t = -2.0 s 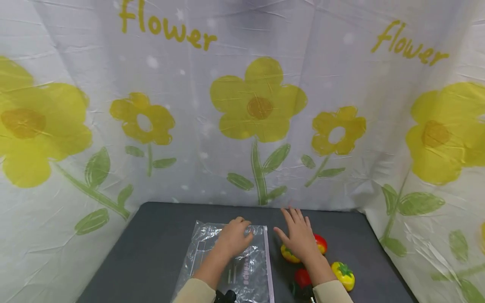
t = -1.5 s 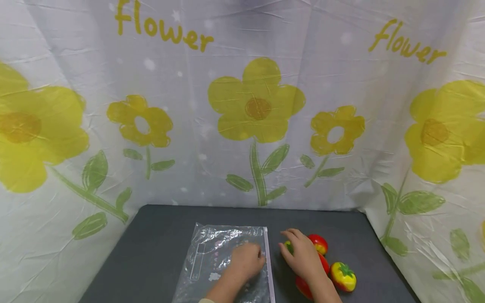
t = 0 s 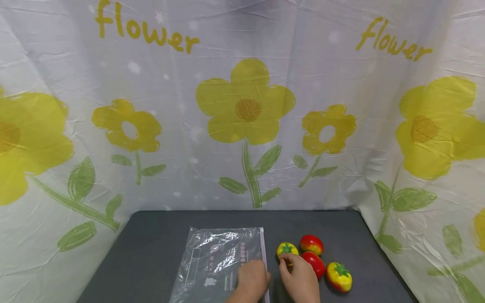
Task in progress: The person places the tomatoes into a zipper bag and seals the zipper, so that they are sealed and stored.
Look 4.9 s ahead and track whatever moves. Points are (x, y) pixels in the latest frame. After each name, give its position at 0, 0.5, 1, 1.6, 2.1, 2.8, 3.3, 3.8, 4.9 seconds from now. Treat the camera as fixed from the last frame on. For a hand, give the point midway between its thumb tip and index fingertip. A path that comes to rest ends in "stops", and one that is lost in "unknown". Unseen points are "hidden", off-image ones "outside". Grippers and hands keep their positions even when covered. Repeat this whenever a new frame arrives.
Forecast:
red and yellow tomato: (287, 252) (287, 252) (287, 252) (287, 252) (287, 252) (287, 252) (286, 249) (278, 241) (253, 254)
left hand: (258, 273) (253, 269) (243, 264) (228, 255) (231, 258) (230, 259) (229, 259) (231, 259) (233, 256)
right hand: (275, 258) (260, 262) (259, 268) (261, 270) (269, 257) (283, 251) (283, 249) (276, 241) (253, 250)

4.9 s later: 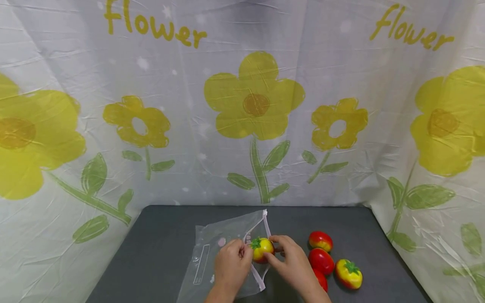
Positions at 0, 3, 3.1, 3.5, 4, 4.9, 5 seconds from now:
red and yellow tomato: (261, 250) (248, 256) stops
red and yellow tomato: (349, 274) (347, 272) (349, 270) (339, 255) (297, 253) (266, 251) (265, 250)
right hand: (261, 246) (342, 272) (343, 270) (334, 254) (294, 253) (263, 251) (262, 252)

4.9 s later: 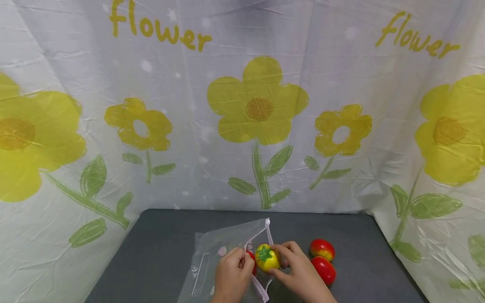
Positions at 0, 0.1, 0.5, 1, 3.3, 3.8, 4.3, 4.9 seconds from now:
red and yellow tomato: (268, 258) (266, 258) (257, 275) stops
red and yellow tomato: (316, 290) (316, 290) (316, 290) hidden hidden hidden (317, 291) (305, 270)
right hand: (264, 259) (263, 259) (260, 259) (278, 265) unknown

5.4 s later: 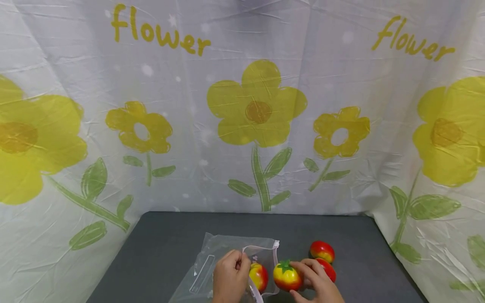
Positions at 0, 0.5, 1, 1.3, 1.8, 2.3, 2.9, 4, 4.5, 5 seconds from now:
red and yellow tomato: (288, 276) (279, 277) (266, 277) (262, 276) (262, 284) stops
red and yellow tomato: (326, 271) (326, 271) (326, 271) (326, 271) (326, 271) (326, 271) (322, 272) (318, 276) (306, 277) (293, 286)
right hand: (283, 276) (274, 278) (263, 273) (259, 275) (260, 278) (281, 270) (318, 266) (316, 276) (300, 278) (290, 285)

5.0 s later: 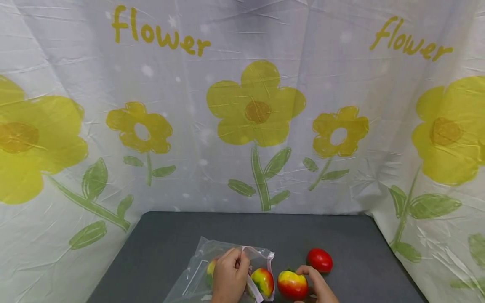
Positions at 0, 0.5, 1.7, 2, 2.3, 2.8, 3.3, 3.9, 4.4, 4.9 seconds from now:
red and yellow tomato: (293, 284) (287, 288) (268, 283) (273, 280) (273, 284) (262, 286) (258, 286) stops
right hand: (290, 284) (285, 283) (268, 279) (271, 279) (274, 283) (267, 280) (266, 287) (267, 290) (289, 274) (312, 262)

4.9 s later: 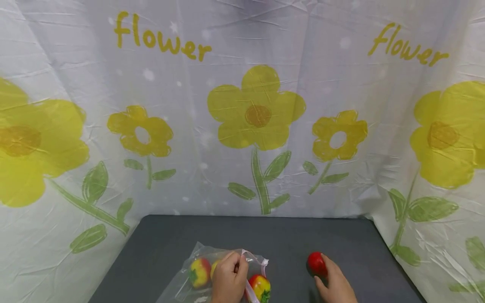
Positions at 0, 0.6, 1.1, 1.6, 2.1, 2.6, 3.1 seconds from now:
red and yellow tomato: (318, 264) (319, 276) (313, 283) (309, 288) (299, 292) (284, 295) (270, 292)
right hand: (312, 266) (317, 277) (306, 281) (303, 283) (296, 289) (285, 294) (270, 289)

